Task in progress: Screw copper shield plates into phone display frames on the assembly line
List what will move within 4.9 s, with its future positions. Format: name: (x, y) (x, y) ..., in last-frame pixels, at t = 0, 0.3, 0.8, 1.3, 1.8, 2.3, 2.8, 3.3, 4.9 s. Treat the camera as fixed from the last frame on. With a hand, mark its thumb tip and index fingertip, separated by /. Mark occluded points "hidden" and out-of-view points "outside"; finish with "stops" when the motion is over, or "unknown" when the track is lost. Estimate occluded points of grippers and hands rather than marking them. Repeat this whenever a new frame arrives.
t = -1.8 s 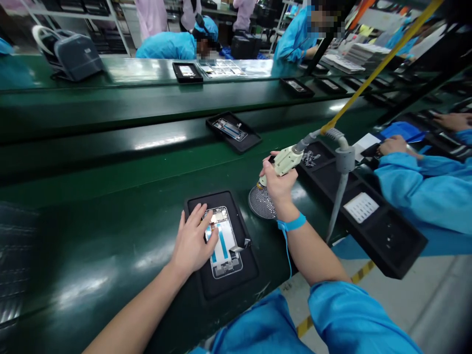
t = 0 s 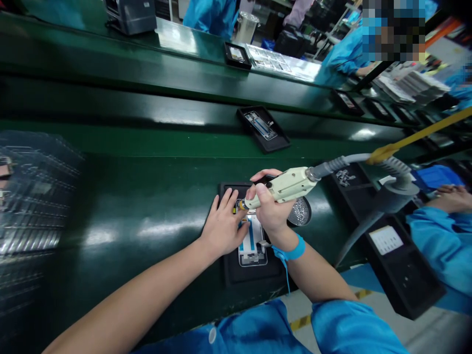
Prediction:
pale green electric screwdriver: (286, 187) (285, 187) (282, 188) (375, 187) (349, 191) (341, 191) (351, 172) stops
black tray with phone display frame: (251, 236) (251, 236) (251, 236) (244, 223) (163, 120) (135, 114) stops
black tray with phone display frame: (263, 128) (263, 128) (263, 128) (263, 128) (263, 128) (251, 123) (252, 184) (233, 249) (234, 251)
left hand: (247, 223)/(248, 210) (247, 223)/(248, 211) (246, 223)/(247, 210) (263, 278)/(265, 243) (199, 154)/(201, 149) (252, 146)/(249, 141) (228, 221)/(230, 217) (229, 309)/(238, 273) outside
right hand: (256, 184)/(263, 175) (254, 185)/(261, 176) (252, 187)/(257, 177) (343, 174)/(349, 169) (323, 183)/(326, 176) (317, 187)/(320, 179) (347, 200)/(397, 188) (219, 216)/(213, 212) (229, 244)/(219, 241)

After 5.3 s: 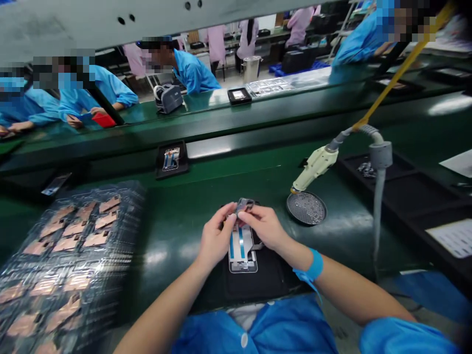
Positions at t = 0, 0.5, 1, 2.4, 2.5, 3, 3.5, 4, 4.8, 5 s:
copper shield plate: (244, 207) (236, 214) (235, 219) (234, 220) (234, 219) (238, 222) (237, 219) (239, 220) (239, 219) (256, 214)
left hand: (233, 219)/(234, 208) (233, 241)/(236, 231) unknown
right hand: (239, 214)/(236, 218) (246, 215)/(239, 215) (244, 218)/(237, 219) (242, 234)/(232, 223) (242, 233)/(232, 222) (254, 235)/(241, 225) (252, 235)/(240, 224) (252, 235)/(241, 222) (252, 235)/(242, 223) (289, 212)/(286, 202)

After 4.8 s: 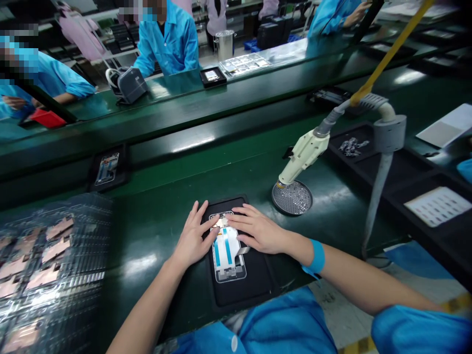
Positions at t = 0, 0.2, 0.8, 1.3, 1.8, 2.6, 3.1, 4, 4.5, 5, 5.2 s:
pale green electric screwdriver: (303, 157) (303, 157) (308, 153) (307, 153) (306, 153) (237, 193) (233, 196) (235, 195) (229, 201) (249, 190) (309, 168)
black tray with phone display frame: (233, 251) (233, 251) (233, 251) (233, 251) (233, 251) (233, 251) (233, 251) (233, 251) (233, 251) (233, 251) (251, 246)
copper shield plate: (222, 221) (238, 217) stops
left hand: (216, 228)/(219, 216) (218, 226)/(220, 215) (233, 218)/(235, 208) (233, 219)/(235, 209) (233, 220)/(235, 209) (245, 232)/(249, 219) (244, 232)/(249, 221) (244, 233)/(249, 220) (245, 233)/(250, 222) (253, 250)/(248, 229) (276, 306)/(261, 249)
right hand: (237, 236)/(225, 224) (274, 209)/(269, 199) (284, 153)/(291, 145) (285, 152)/(294, 144) (285, 152)/(294, 146) (231, 194)/(237, 181) (230, 200)/(235, 186) (234, 197)/(239, 183) (230, 204)/(235, 188) (244, 190)/(250, 176) (286, 164)/(294, 154)

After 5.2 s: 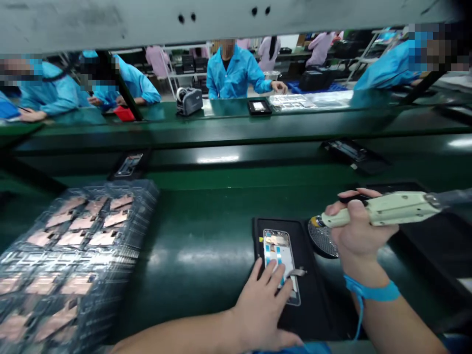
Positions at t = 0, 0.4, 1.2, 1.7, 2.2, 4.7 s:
pale green electric screwdriver: (387, 209) (362, 209) (354, 196) stops
black tray with phone display frame: (286, 270) (238, 172) (193, 164) stops
left hand: (308, 346)/(294, 277) (240, 193)/(236, 184) (245, 210)/(245, 205) (248, 207)/(250, 205) (248, 207)/(253, 205) (252, 209)/(255, 212)
right hand: (350, 200)/(358, 193) (339, 202)/(343, 196) (310, 231)/(328, 220) (271, 220)/(266, 223) (251, 200)/(249, 205) unknown

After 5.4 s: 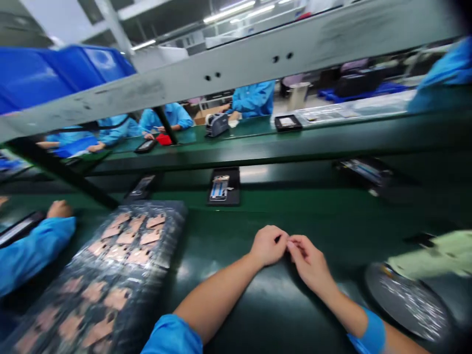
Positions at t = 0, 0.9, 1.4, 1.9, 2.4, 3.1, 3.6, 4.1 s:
black tray with phone display frame: (371, 174) (371, 174) (371, 174) (371, 174) (353, 165) (286, 254) (282, 318) (283, 315)
left hand: (286, 233)/(290, 241) (286, 237)/(288, 240) (282, 225)/(284, 230) (350, 203)/(347, 193) (373, 191)/(361, 187) (258, 299)/(263, 294) outside outside
right hand: (288, 240)/(286, 240) (286, 244)/(287, 242) (278, 243)/(275, 247) (263, 250)/(263, 246) unknown

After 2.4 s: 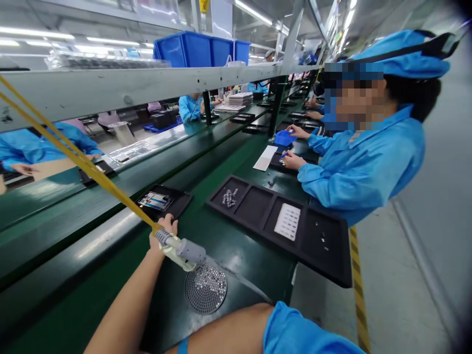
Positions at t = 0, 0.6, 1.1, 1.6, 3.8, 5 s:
black tray with phone display frame: (162, 203) outside outside outside outside outside
left hand: (176, 220)/(173, 219) outside unknown

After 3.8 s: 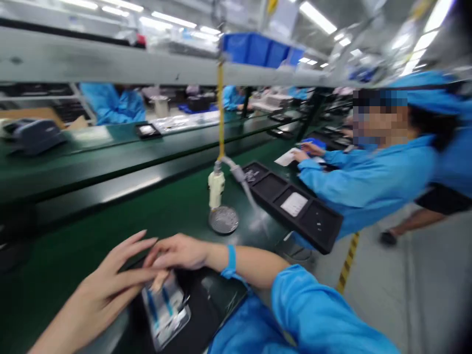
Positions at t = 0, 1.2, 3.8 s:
copper shield plate: (159, 278) (153, 278) (168, 259)
left hand: (146, 271)/(161, 260) (154, 306)/(160, 291) (158, 275)/(161, 258)
right hand: (152, 265)/(146, 263) (160, 270)/(153, 276) (188, 244)/(181, 238)

